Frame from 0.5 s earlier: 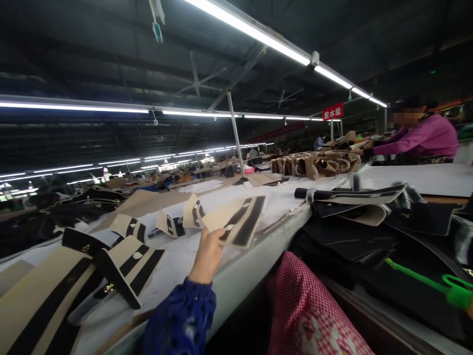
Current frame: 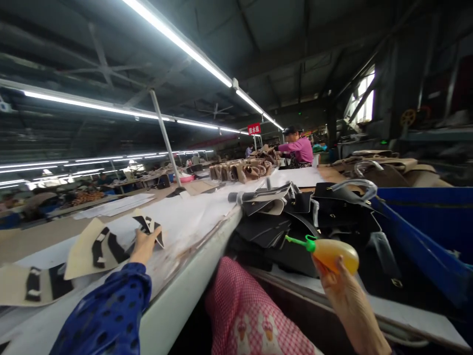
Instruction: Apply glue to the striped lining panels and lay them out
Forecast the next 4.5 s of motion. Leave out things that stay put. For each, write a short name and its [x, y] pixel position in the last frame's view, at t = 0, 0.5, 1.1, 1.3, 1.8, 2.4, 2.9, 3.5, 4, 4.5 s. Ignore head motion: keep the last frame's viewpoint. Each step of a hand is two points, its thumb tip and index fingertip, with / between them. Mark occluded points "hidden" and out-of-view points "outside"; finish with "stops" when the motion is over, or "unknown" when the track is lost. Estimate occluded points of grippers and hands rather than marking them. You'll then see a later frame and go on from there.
amber glue bottle with green nozzle: [334, 255] [259, 205] [277, 201] [290, 212] [302, 230] [265, 279] [259, 279] [258, 273] [247, 330] [259, 317]
beige and black striped panel: [265, 204] [265, 204] [265, 204] [265, 204] [255, 223] [230, 342] [225, 353] [214, 330] [246, 288] [247, 289]
right hand: [333, 250]/[331, 243] [263, 199]/[259, 200] [276, 201]/[274, 196] [288, 211]/[286, 204] [307, 228]/[296, 218] [269, 277]/[263, 270] [262, 278]/[255, 274] [257, 275]/[254, 259] [274, 299]/[260, 295] [284, 292]/[268, 289]

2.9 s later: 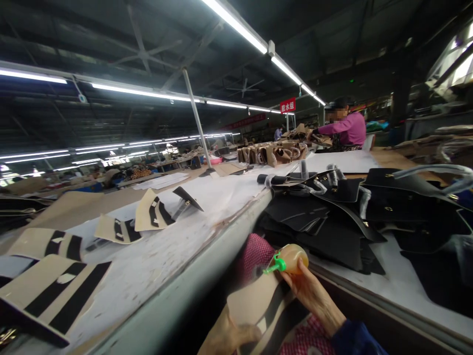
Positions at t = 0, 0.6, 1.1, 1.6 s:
amber glue bottle with green nozzle: [292, 259] [293, 253] [291, 298] [303, 291]
beige and black striped panel: [262, 311] [254, 291] [295, 262] [293, 264]
left hand: [258, 332]/[253, 298] [231, 297]/[226, 283] [261, 291]/[263, 263] [259, 287]/[258, 273]
right hand: [295, 259]/[288, 255] [294, 255]/[289, 241] [322, 279]/[306, 272] [333, 275]/[315, 268]

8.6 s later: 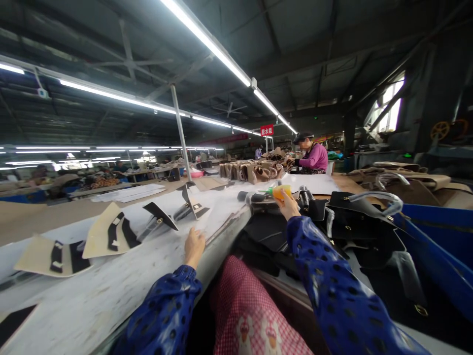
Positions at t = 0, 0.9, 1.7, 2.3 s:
amber glue bottle with green nozzle: [282, 193] [285, 242] [270, 283] [260, 281]
beige and black striped panel: hidden [251, 304] [245, 322] [241, 336]
left hand: [204, 231]/[199, 227] [251, 245]/[252, 235] unknown
right hand: [286, 185]/[284, 185] [297, 240]/[274, 232] [271, 281]/[261, 277] [256, 296]/[261, 264]

